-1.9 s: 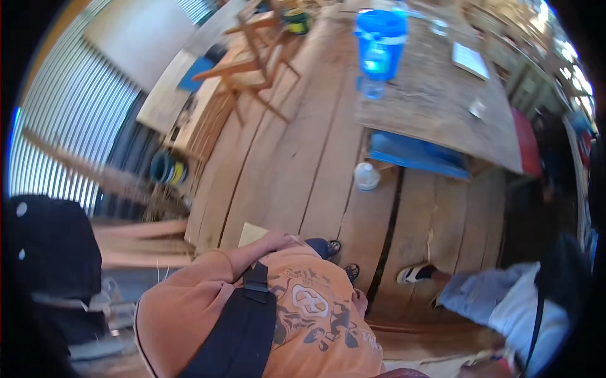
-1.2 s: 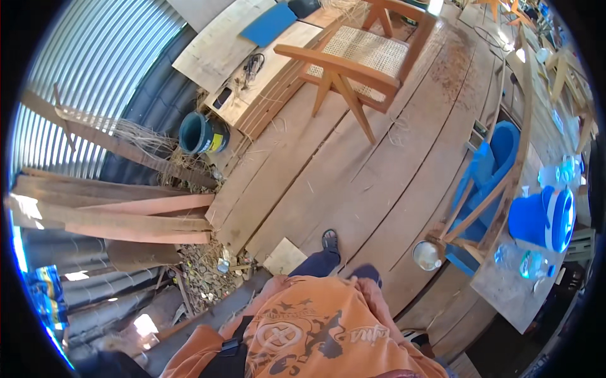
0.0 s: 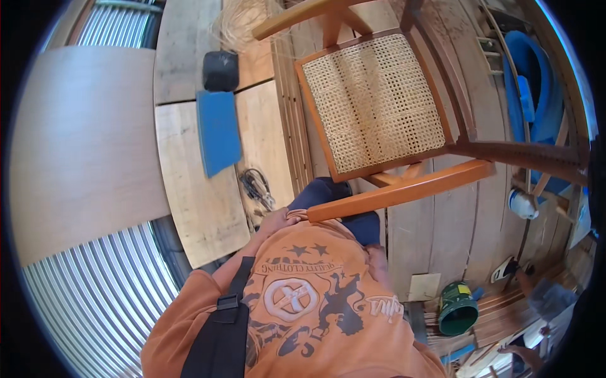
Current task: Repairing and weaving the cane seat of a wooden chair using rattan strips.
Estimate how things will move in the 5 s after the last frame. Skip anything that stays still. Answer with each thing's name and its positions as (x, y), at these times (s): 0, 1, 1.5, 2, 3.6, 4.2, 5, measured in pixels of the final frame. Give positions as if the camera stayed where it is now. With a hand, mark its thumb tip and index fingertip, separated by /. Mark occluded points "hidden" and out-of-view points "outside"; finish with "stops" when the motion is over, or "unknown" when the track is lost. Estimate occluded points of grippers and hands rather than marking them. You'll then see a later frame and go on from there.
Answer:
wooden armchair with woven cane seat: (374, 104) (373, 108) (357, 112) (373, 106) (386, 108) (382, 111) (385, 95)
gray and black utility knife: hidden hidden hidden hidden (275, 204) (275, 204) (306, 184)
left hand: (297, 218)/(286, 217) (253, 132)/(241, 131) (261, 112)/(253, 108) (299, 53)/(304, 55) (315, 59)/(312, 60) (313, 60)/(318, 53) (315, 43)/(321, 47)
right hand: (361, 253)/(363, 250) (368, 202)/(386, 213) (367, 212)/(388, 216) (345, 209)/(362, 217) (260, 208)/(259, 208) (256, 222)/(256, 224) (306, 192)/(301, 188)

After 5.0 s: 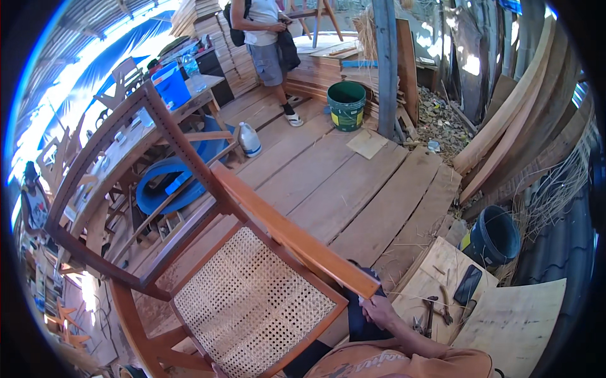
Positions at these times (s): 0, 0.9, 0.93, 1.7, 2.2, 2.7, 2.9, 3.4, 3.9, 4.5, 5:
left hand: (213, 366)/(219, 362) (214, 367)/(221, 369) (214, 368)/(221, 369) (215, 367)/(222, 368) (215, 366)/(220, 367) (217, 365)/(221, 365) (218, 365)/(221, 365) (220, 356)/(223, 356) (212, 337)/(215, 336) (212, 305)/(215, 303) (215, 339)/(221, 338)

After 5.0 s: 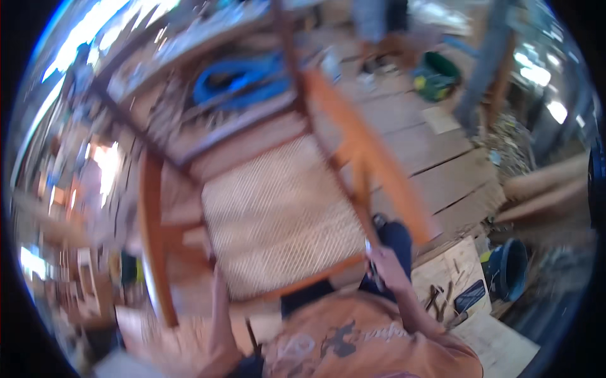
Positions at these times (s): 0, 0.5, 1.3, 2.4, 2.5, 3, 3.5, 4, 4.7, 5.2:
wooden armchair with woven cane seat: (279, 213) (284, 216) (284, 215) (285, 222) (285, 224) (284, 221) (279, 225) stops
gray and black utility knife: (373, 266) (262, 290) (252, 282) (244, 289) (246, 288) (250, 286) (268, 282) stops
left hand: (224, 240)/(229, 242) (222, 265)/(235, 272) (225, 265)/(237, 272) (230, 267)/(239, 276) (228, 267)/(237, 275) (228, 267)/(235, 272) (230, 268)/(226, 265) stops
right hand: (367, 250)/(364, 260) (247, 276)/(250, 284) (238, 273)/(239, 279) (234, 271)/(236, 280) (232, 270)/(234, 279) (237, 269)/(239, 277) (254, 268)/(257, 276) stops

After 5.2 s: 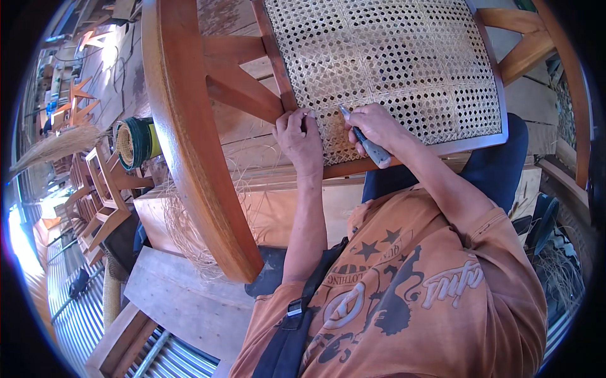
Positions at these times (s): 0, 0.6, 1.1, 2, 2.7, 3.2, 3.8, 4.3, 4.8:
gray and black utility knife: (367, 144) (369, 139) (401, 145) (387, 139) (391, 129) (428, 143) (492, 133) (497, 129) (497, 127)
left hand: (310, 116)/(306, 111) (319, 116)/(313, 104) (342, 97)/(334, 98) (318, 109)/(312, 110) (351, 97)/(351, 91) (370, 93)/(366, 98) (340, 115)/(327, 121) (336, 110)/(326, 114) (331, 111)/(322, 115)
right hand: (347, 118)/(348, 131) (348, 110)/(348, 125) (383, 116)/(382, 127) (371, 109)/(370, 123) (369, 98)/(370, 115) (417, 110)/(414, 123) (488, 106)/(485, 113) (490, 103)/(489, 110) (489, 100)/(486, 109)

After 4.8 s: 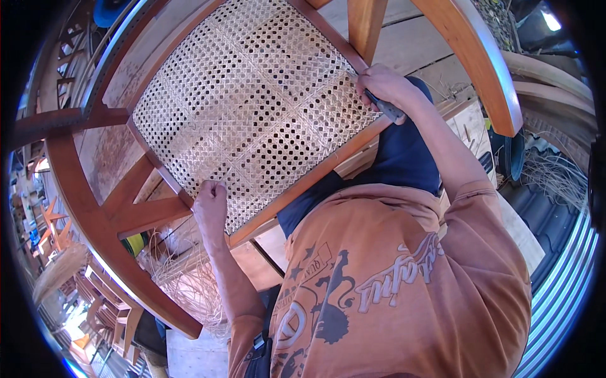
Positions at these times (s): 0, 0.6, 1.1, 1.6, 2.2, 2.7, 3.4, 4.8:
gray and black utility knife: (383, 105) (379, 102) (380, 106) (370, 91) (357, 73) (360, 52) (353, 112) (478, 198)
left hand: (218, 185)/(216, 189) (218, 183)/(215, 190) (218, 184)/(217, 187) (218, 184)/(216, 186) (220, 183)/(216, 186) (229, 183)/(227, 186) (250, 172)/(240, 179) (281, 191)/(278, 187)
right hand: (360, 83)/(362, 93) (357, 86)/(362, 96) (356, 82)/(360, 94) (359, 84)/(357, 86) (351, 69)/(345, 63) (363, 61)/(369, 59) (344, 113)/(356, 118) (476, 199)/(475, 200)

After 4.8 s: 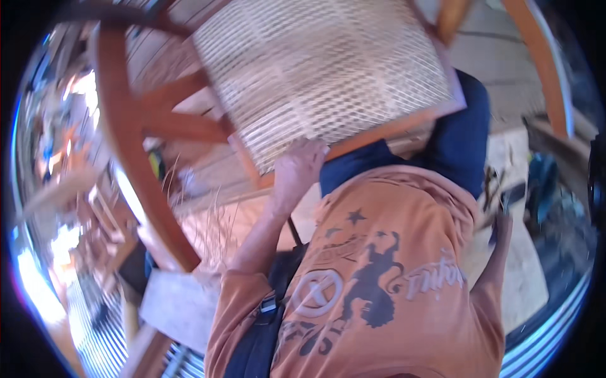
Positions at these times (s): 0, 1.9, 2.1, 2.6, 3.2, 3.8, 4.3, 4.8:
gray and black utility knife: (499, 215) (273, 155) (275, 153) (270, 166) (288, 151) (293, 150) (293, 153) (355, 136)
left hand: (322, 150)/(320, 146) (236, 147)/(230, 153) (236, 146)/(230, 152) (233, 147)/(229, 153) (236, 149)/(233, 147) (235, 147)/(233, 145) (239, 139)/(237, 132) (251, 135)/(250, 139)
right hand: (497, 216)/(496, 217) (247, 149)/(254, 157) (249, 149)/(255, 157) (246, 149)/(253, 160) (262, 132)/(266, 143) (268, 139)/(275, 150) (258, 136)/(266, 147) (333, 112)/(334, 122)

